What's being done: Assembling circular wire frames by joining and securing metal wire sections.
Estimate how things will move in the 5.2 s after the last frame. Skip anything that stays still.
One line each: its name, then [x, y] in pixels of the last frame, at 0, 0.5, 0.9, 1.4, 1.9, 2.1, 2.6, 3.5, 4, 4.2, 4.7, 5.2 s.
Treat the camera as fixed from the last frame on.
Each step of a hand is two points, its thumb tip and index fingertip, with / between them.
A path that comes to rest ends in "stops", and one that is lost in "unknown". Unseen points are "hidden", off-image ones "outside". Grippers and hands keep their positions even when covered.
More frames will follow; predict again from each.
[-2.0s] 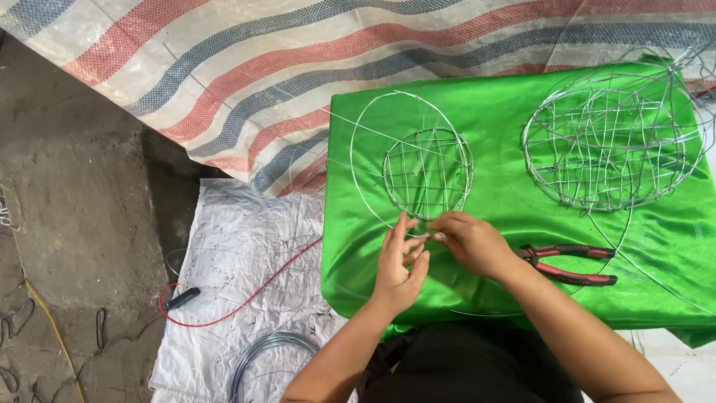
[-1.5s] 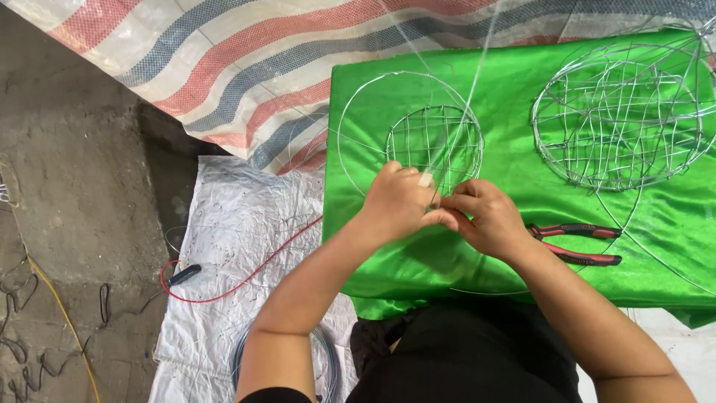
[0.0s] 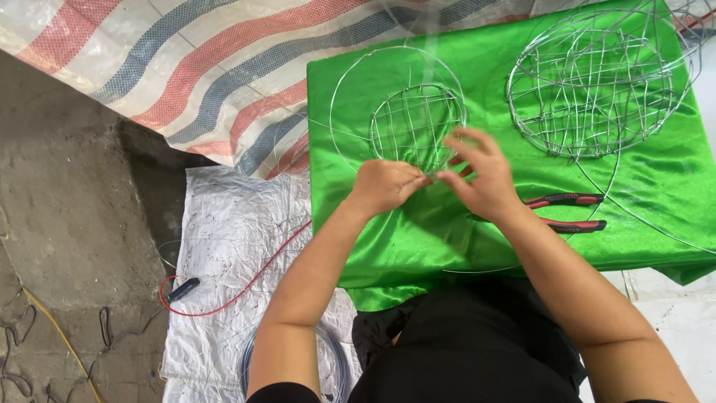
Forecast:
small wire basket frame with round grid base and outer ring: [408, 121] [413, 105] [417, 105] [418, 111] [419, 113] [426, 117] [426, 123] [427, 128] [429, 131] [429, 131] [429, 125] [425, 125]
left hand: [427, 179]/[419, 187] [418, 120]/[399, 134] [417, 130]/[399, 143] [425, 121]/[395, 147] [431, 129]/[423, 142] [447, 143]/[438, 156] [448, 158]/[440, 171] [437, 172]/[424, 185] [441, 191]/[437, 199] [450, 192]/[439, 200] [449, 196]/[432, 203] [456, 182]/[440, 197]
right hand: [438, 173]/[446, 141] [439, 140]/[440, 128] [430, 141]/[423, 139] [431, 147]/[423, 146] [449, 152]/[458, 160] [432, 165]/[424, 161] [436, 172]/[431, 184] [458, 190]/[460, 171] [476, 149]/[480, 129] [450, 139]/[446, 102] [411, 139]/[392, 133] [493, 156]/[491, 151]

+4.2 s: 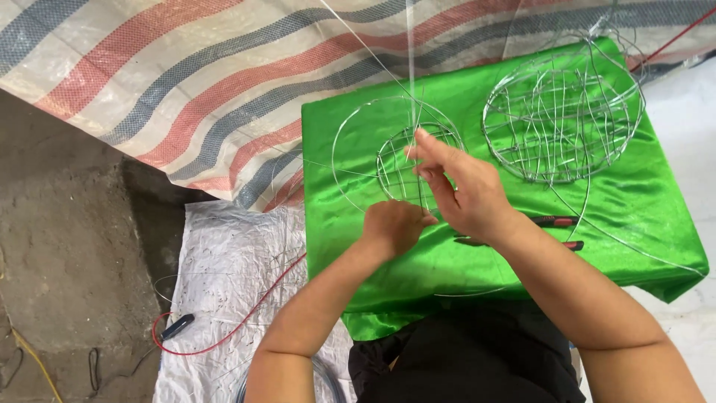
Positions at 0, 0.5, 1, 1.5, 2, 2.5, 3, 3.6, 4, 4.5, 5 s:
small wire basket frame with round grid base and outer ring: [409, 161] [409, 155] [408, 156] [397, 153] [399, 150] [410, 154] [413, 161] [419, 170] [419, 167] [420, 163] [411, 162]
left hand: [434, 217]/[425, 225] [434, 220]/[419, 228] [438, 206]/[425, 221] [429, 204]/[423, 215] [432, 210]/[423, 222] [446, 217]/[438, 223] [449, 222]/[436, 236] [451, 224]/[441, 234] [452, 224]/[443, 232] [457, 224]/[448, 232] [452, 219]/[442, 222]
right hand: [426, 167]/[418, 136] [391, 168]/[374, 164] [471, 181]/[469, 177] [412, 184]/[403, 161] [351, 153]/[359, 115] [373, 147]/[370, 136] [370, 174]/[360, 152] [415, 141]/[419, 115] [408, 109]/[416, 79] [382, 121]/[382, 110] [394, 151]/[390, 151]

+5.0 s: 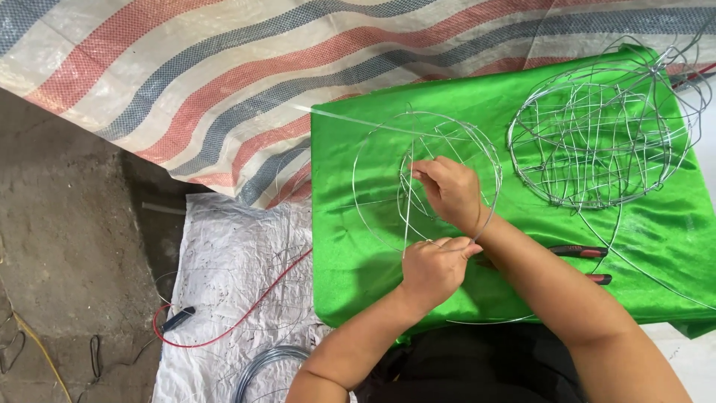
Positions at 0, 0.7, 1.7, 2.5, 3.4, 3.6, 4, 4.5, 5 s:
small wire basket frame with round grid base and outer ring: [433, 184] [450, 189] [466, 197] stops
left hand: [475, 249]/[464, 250] [476, 244]/[474, 252] [482, 238]/[483, 243] [495, 238]/[478, 248] [505, 241]/[489, 248] [491, 234]/[484, 248] [473, 245]/[489, 240] [493, 244]/[495, 228] [495, 261]/[497, 249]
right hand: [415, 171]/[410, 170] [553, 224]/[527, 198] [535, 256]/[517, 228] [501, 257]/[489, 253] [506, 263]/[509, 233] [488, 261]/[486, 241] [492, 252]/[493, 238] [502, 263]/[500, 252] [499, 261]/[504, 266]

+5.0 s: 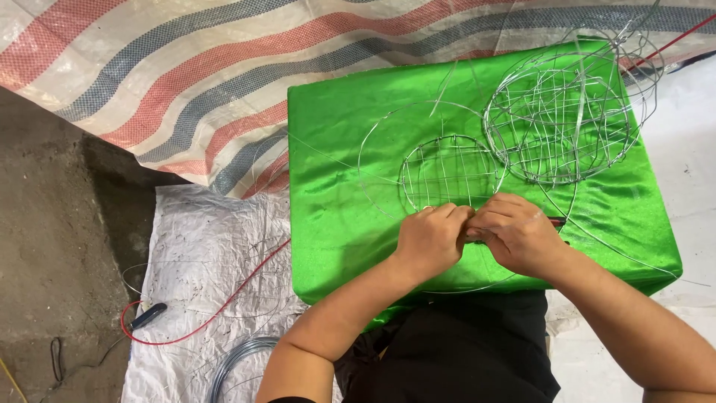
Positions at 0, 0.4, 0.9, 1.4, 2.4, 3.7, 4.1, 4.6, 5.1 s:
small wire basket frame with round grid base and outer ring: [442, 170] [442, 173] [441, 187] [438, 192] [444, 187] [443, 179] [441, 177] [446, 192] [444, 194]
left hand: [464, 228]/[466, 218] [462, 230]/[455, 225] [475, 231]/[458, 234] [466, 236]/[449, 243] [448, 236]/[429, 238] [439, 236]/[430, 252] [452, 241]/[432, 247] [390, 223]/[384, 194] [353, 177]/[357, 168]
right hand: [468, 226]/[472, 231] [455, 222]/[458, 219] [472, 205]/[458, 199] [463, 219]/[445, 210] [449, 245]/[455, 229] [443, 240]/[443, 227] [433, 242]/[437, 232] [461, 251]/[461, 239] [529, 214]/[540, 194]

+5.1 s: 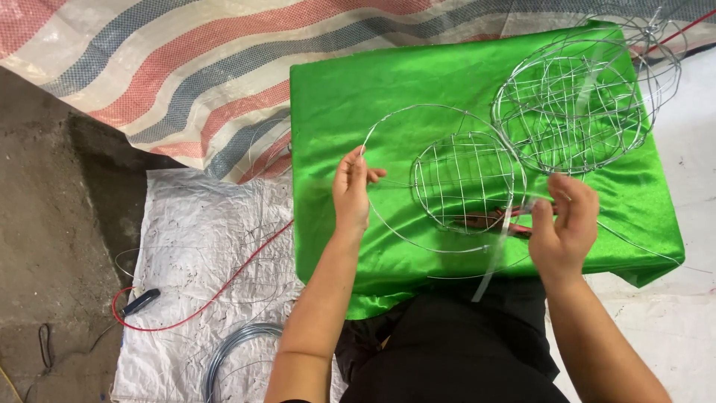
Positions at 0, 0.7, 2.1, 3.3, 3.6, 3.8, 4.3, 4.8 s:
small wire basket frame with round grid base and outer ring: [454, 179] [402, 179] [398, 160] [392, 158] [392, 161] [389, 166] [387, 163] [382, 156]
left hand: [361, 161]/[364, 151] [315, 175]/[305, 158] [340, 190]/[330, 169] [365, 219]/[358, 190] [351, 233]/[360, 208] [363, 238]/[351, 228] [355, 237]/[363, 214] [363, 255]/[378, 234]
right hand: [544, 200]/[556, 180] [471, 160]/[476, 134] [456, 88]/[451, 82] [462, 170]/[450, 167] [463, 165]/[450, 159] [462, 161]/[448, 155] [461, 174]/[445, 158] [459, 152]/[443, 137]

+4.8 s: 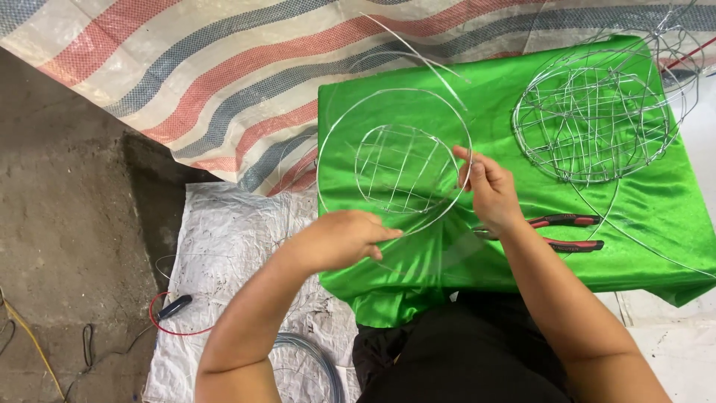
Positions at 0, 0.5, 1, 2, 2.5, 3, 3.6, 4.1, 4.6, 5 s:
small wire basket frame with round grid base and outer ring: [401, 166] [383, 178] [427, 162] [437, 143] [437, 142] [438, 145] [439, 145] [439, 148] stops
left hand: [381, 258]/[396, 239] [361, 223]/[369, 218] [467, 231]/[457, 224] [462, 194]/[454, 201] [469, 210]/[467, 166] [380, 162]/[381, 149] [377, 152]/[386, 153] [374, 150]/[381, 148] stops
right hand: [477, 162]/[460, 148] [448, 177]/[436, 157] [497, 173]/[509, 146] [453, 207]/[454, 215] [461, 199]/[457, 200] [458, 198]/[453, 199] [457, 198]/[451, 200] [453, 209]/[448, 205] [452, 211]/[450, 205] [450, 214]/[447, 210]

